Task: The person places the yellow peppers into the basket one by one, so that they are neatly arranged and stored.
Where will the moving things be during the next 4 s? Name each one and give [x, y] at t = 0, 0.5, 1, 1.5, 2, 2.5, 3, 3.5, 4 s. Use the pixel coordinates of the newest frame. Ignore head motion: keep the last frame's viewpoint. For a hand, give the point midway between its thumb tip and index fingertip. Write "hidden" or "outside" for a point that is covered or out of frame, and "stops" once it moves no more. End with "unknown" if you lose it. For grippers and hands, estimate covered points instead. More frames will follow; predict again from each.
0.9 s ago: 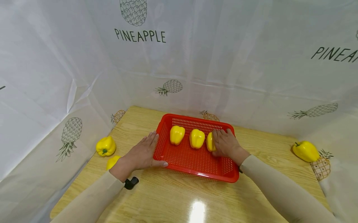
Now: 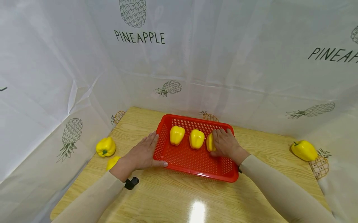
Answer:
right hand: [214, 144] [213, 144] [213, 140] [221, 135] [235, 130] [251, 133] [266, 135] [280, 139] [292, 144]

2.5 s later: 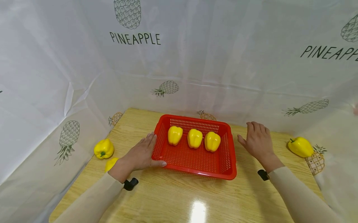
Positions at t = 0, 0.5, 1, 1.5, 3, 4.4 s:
yellow bell pepper: [301, 147] [301, 147] [301, 147] hidden [298, 146] [291, 150]
right hand: [248, 131] [262, 132] [276, 136] [288, 141] [302, 150] [295, 152]

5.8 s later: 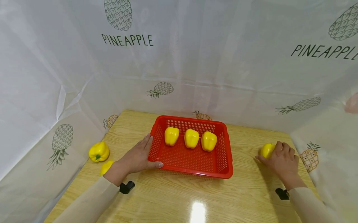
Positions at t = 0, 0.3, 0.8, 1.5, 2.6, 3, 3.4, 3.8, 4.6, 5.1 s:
yellow bell pepper: [268, 151] [268, 153] [269, 153] [266, 151] [240, 137] [227, 137] [215, 137] [198, 138] [174, 145] [169, 151]
right hand: [272, 154] [274, 155] [274, 156] [272, 153] [244, 138] [232, 139] [218, 139] [199, 140] [175, 149] [171, 154]

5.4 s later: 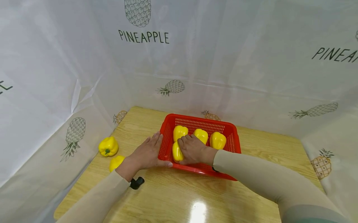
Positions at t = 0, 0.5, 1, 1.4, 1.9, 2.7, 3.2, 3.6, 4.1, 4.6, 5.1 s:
right hand: [179, 154] [179, 155] [178, 156] [176, 154] [175, 153] [182, 149] [193, 144] [214, 141] [234, 154] [233, 160] [232, 163]

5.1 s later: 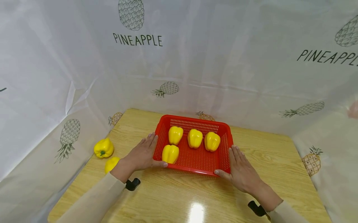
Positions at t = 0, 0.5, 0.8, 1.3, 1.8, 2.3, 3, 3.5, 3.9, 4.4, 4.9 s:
yellow bell pepper: [113, 165] [113, 165] [113, 165] [113, 165] [117, 166] [129, 157] [134, 152] [136, 151] [136, 151] [136, 148] [136, 139]
left hand: [162, 152] [148, 144] [127, 146] [114, 164] [113, 168] [128, 159] [133, 153] [135, 154] [135, 154] [134, 150] [135, 140]

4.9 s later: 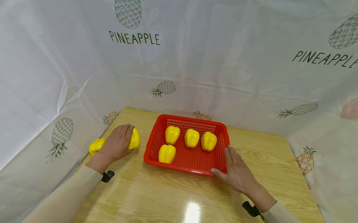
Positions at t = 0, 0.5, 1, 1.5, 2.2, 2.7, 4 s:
yellow bell pepper: [132, 138] [137, 129] [166, 134] [185, 143] [190, 152] stops
left hand: [130, 140] [135, 131] [166, 135] [185, 145] [191, 154] stops

